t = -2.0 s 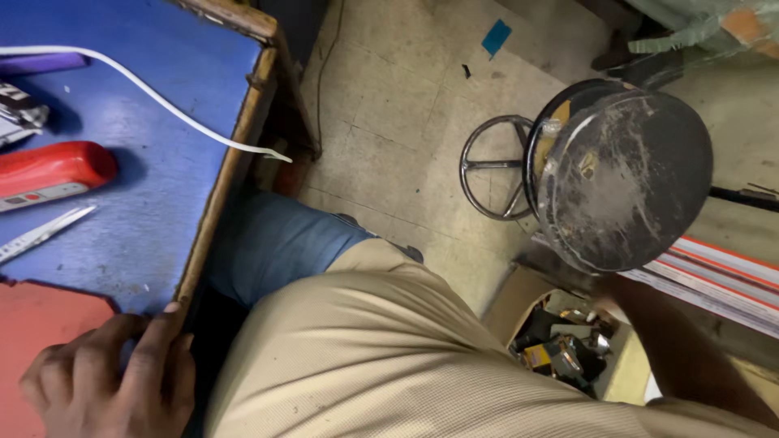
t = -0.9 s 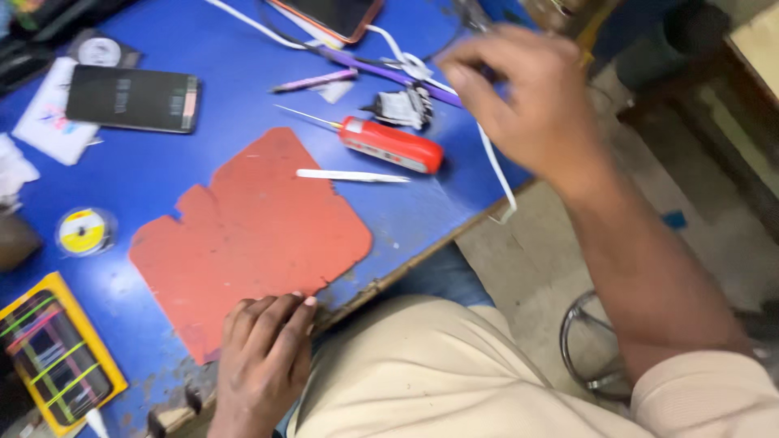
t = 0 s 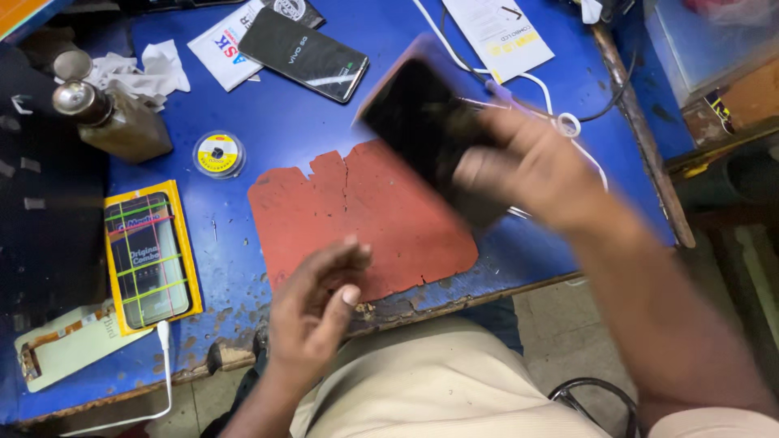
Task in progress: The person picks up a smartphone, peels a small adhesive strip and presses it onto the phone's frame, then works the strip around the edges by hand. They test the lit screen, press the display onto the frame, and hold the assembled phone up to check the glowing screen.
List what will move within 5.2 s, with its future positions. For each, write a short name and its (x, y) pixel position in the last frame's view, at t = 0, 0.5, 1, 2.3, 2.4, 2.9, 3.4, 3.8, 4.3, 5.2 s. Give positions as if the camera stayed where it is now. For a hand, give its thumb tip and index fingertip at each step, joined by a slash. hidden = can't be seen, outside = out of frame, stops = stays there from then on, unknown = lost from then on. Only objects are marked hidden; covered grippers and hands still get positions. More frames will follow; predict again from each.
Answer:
orange-framed smartphone: (436, 136) (295, 256) (276, 237) (283, 258) (283, 257) (277, 259) (277, 256) (269, 242) (265, 230) (333, 257)
red electric screwdriver: (516, 181) (513, 164) (527, 144) (528, 167) stops
silver tweezers: (462, 195) (449, 182) (483, 163) (483, 170) stops
wide rectangular metal blade: (485, 120) (485, 120) (485, 120) (485, 120) (485, 120) (487, 115) (492, 120) (484, 112) (431, 189) (400, 143)
metallic purple pen tool: (484, 105) (484, 105) (484, 105) (449, 96) (448, 96) (442, 63) (423, 69) stops
left hand: (351, 290)/(349, 247) (212, 241)/(307, 189) (191, 214)/(313, 165) (193, 237)/(295, 180) (195, 237)/(296, 180) (193, 240)/(291, 186) (193, 237)/(288, 184) (182, 230)/(261, 177) (174, 230)/(231, 164) (290, 247)/(384, 243)
right hand: (461, 171)/(447, 133) (457, 206)/(462, 187) (505, 181)/(502, 169) (489, 130)/(490, 123) (500, 108)/(495, 96) (484, 106)/(485, 98) (508, 120)/(488, 99) (497, 116)/(482, 98) (433, 204)/(427, 194) (394, 166)/(390, 150)

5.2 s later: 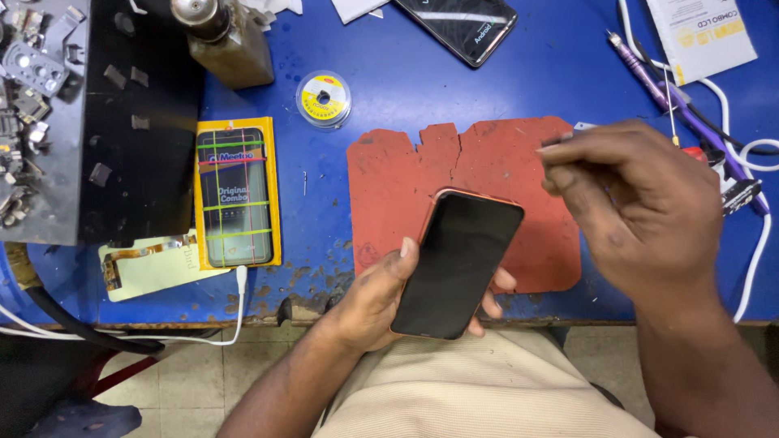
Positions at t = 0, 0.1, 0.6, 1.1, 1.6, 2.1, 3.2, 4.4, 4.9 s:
orange-framed smartphone: (456, 264) (453, 261) (430, 237) (450, 246) (451, 259) (445, 268) (445, 274) (412, 200) (416, 203)
wide rectangular metal blade: (554, 145) (556, 173) (543, 190) (494, 194) (474, 197) hidden hidden (511, 203) (484, 210)
left hand: (403, 235)/(494, 248) (400, 232)/(493, 245) (362, 208)/(454, 183) (386, 199)/(484, 214) (401, 208)/(480, 224) (408, 219)/(474, 241) (419, 233)/(477, 253) (303, 193)/(348, 126) (308, 200)/(343, 132)
right hand: (547, 174)/(552, 156) (557, 179)/(574, 154) (544, 199)/(557, 182) (507, 196)/(514, 181) (490, 201)/(486, 180) (474, 231)/(462, 197) (474, 241)/(461, 209) (519, 206)/(526, 194) (503, 228)/(483, 216)

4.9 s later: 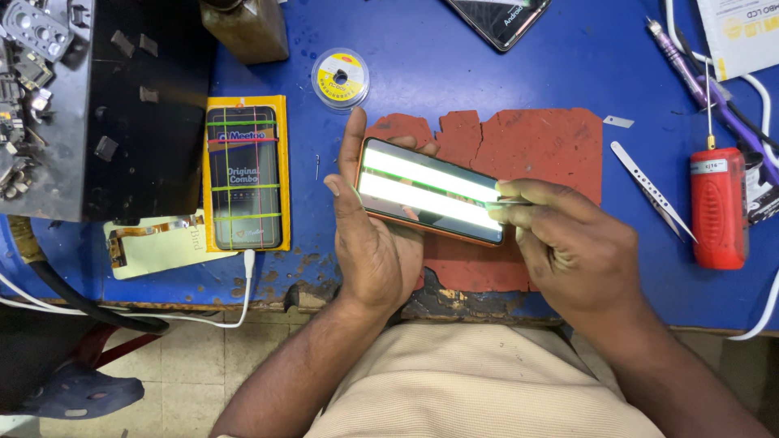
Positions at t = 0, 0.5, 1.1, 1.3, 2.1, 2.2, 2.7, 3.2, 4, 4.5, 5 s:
orange-framed smartphone: (431, 191) (436, 192) (429, 194) (456, 201) (438, 224) (435, 225) (428, 221) (426, 219) stops
wide rectangular metal blade: (502, 202) (485, 189) (540, 193) (535, 196) (511, 212) (500, 215) (480, 198) (472, 193) (445, 189) (434, 191) (436, 192)
left hand: (318, 182)/(356, 112) (324, 185)/(358, 119) (311, 196)/(350, 130) (367, 221)/(377, 142) (328, 194)/(388, 180) (337, 195)/(388, 181) (338, 195)/(385, 176) (337, 194)/(386, 168) (338, 198)/(390, 173) stops
right hand: (520, 222)/(500, 208) (475, 244)/(478, 190) (529, 219)/(532, 174) (532, 209)/(516, 176) (522, 218)/(529, 202) (507, 229)/(519, 218) (488, 215)/(499, 205) (476, 206)/(489, 198) (458, 200)/(467, 194) (452, 205)/(456, 193) (451, 207)/(462, 197)

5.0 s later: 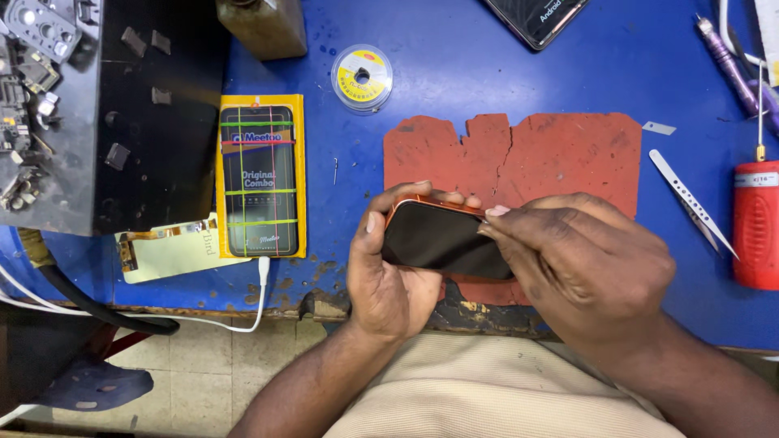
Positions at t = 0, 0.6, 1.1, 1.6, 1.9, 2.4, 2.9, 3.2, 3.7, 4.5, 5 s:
orange-framed smartphone: (453, 237) (455, 239) (467, 227) (485, 240) (486, 297) (479, 270) (486, 279) (493, 279) (487, 283) (482, 284) (481, 284)
wide rectangular metal blade: (484, 220) (502, 224) (603, 186) (575, 205) (550, 219) (562, 214) stops
small snap-off cutter blade: (658, 128) (658, 128) (658, 128) (658, 128) (658, 128) (657, 134) (648, 153) (620, 203) (528, 221) (522, 226) (519, 228)
left hand: (368, 216)/(421, 189) (371, 213)/(426, 196) (362, 203)/(403, 153) (370, 230)/(411, 177) (428, 274)/(496, 290) (417, 258)/(493, 223) (429, 252)/(516, 250) (457, 253)/(524, 270) (454, 257)/(516, 278) stops
right hand: (489, 227)/(504, 218) (506, 230)/(522, 218) (593, 211)/(584, 193) (573, 248)/(565, 226) (553, 254)/(539, 228) (662, 154)/(673, 130) (655, 153)/(668, 123) (651, 206)/(672, 191) (546, 227)/(552, 211) (547, 232)/(548, 220) (533, 231)/(533, 212)

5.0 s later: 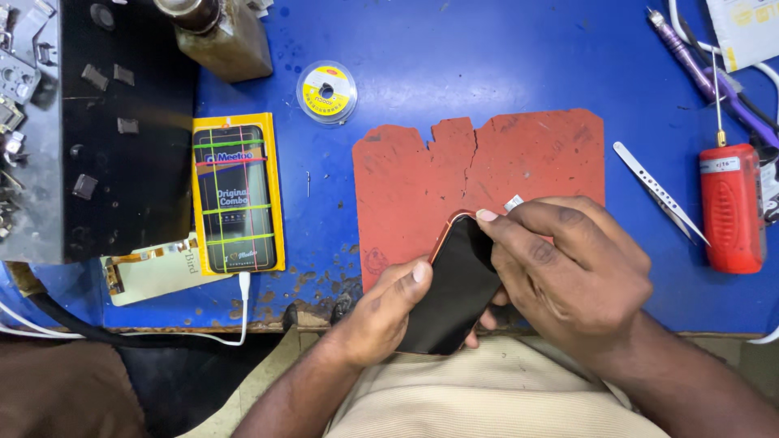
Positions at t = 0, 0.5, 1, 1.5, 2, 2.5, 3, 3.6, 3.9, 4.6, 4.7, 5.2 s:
orange-framed smartphone: (452, 283) (451, 283) (452, 287) (453, 288) (454, 290) (463, 300) (471, 302) (459, 283) (458, 283) (416, 239) (413, 241) (410, 246)
small snap-off cutter blade: (486, 225) (483, 227) (479, 229) (482, 232) (478, 230) (493, 252) (523, 258) (495, 228) (528, 224) (475, 232) (468, 235) (454, 234)
left hand: (421, 259)/(488, 279) (420, 264)/(485, 284) (419, 268)/(483, 280) (424, 272)/(484, 284) (426, 273)/(487, 292) (428, 290)/(496, 291) (436, 289)/(507, 294) (415, 242)/(494, 255) (402, 238)/(492, 247) (312, 221)/(368, 191) (314, 223)/(365, 194) (318, 233)/(367, 209)
right hand: (495, 227)/(487, 208) (492, 222)/(483, 208) (499, 235)/(490, 217) (503, 238)/(496, 221) (504, 239)/(493, 217) (524, 265)/(513, 238) (538, 260)/(548, 245) (517, 239)/(513, 224) (548, 227)/(556, 210) (490, 237)/(491, 221) (486, 245)/(487, 229) (475, 247)/(471, 225)

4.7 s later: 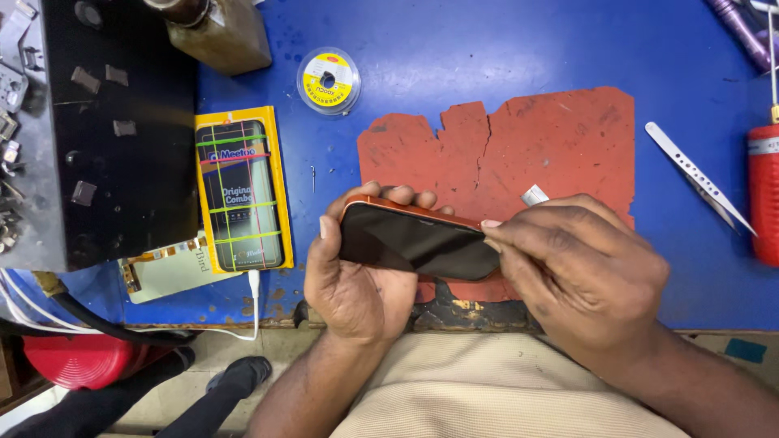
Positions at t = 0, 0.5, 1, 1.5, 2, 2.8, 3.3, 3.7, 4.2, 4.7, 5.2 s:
orange-framed smartphone: (422, 238) (419, 244) (413, 249) (404, 253) (409, 256) (411, 252) (407, 256) (407, 262) (413, 263) (423, 259) (419, 250)
small snap-off cutter blade: (482, 231) (465, 230) (437, 236) hidden hidden (434, 238) (428, 241) (428, 250) (439, 266) (444, 257) (436, 231)
left hand: (316, 222)/(368, 189) (320, 232)/(372, 206) (333, 245)/(384, 214) (340, 248)/(393, 225) (351, 249)/(411, 227) (350, 244)/(406, 213) (354, 253)/(406, 222) (354, 259)/(403, 227) (358, 262)/(406, 240) (380, 252)/(384, 232) (380, 228)/(383, 210)
right hand: (502, 242)/(503, 225) (489, 244)/(485, 223) (470, 252)/(456, 226) (454, 255)/(445, 234) (458, 260)/(433, 233) (451, 240)/(458, 227) (440, 244)/(447, 234) (440, 258)/(448, 237) (457, 277)/(459, 248) (466, 265)/(470, 248) (450, 240)/(460, 227)

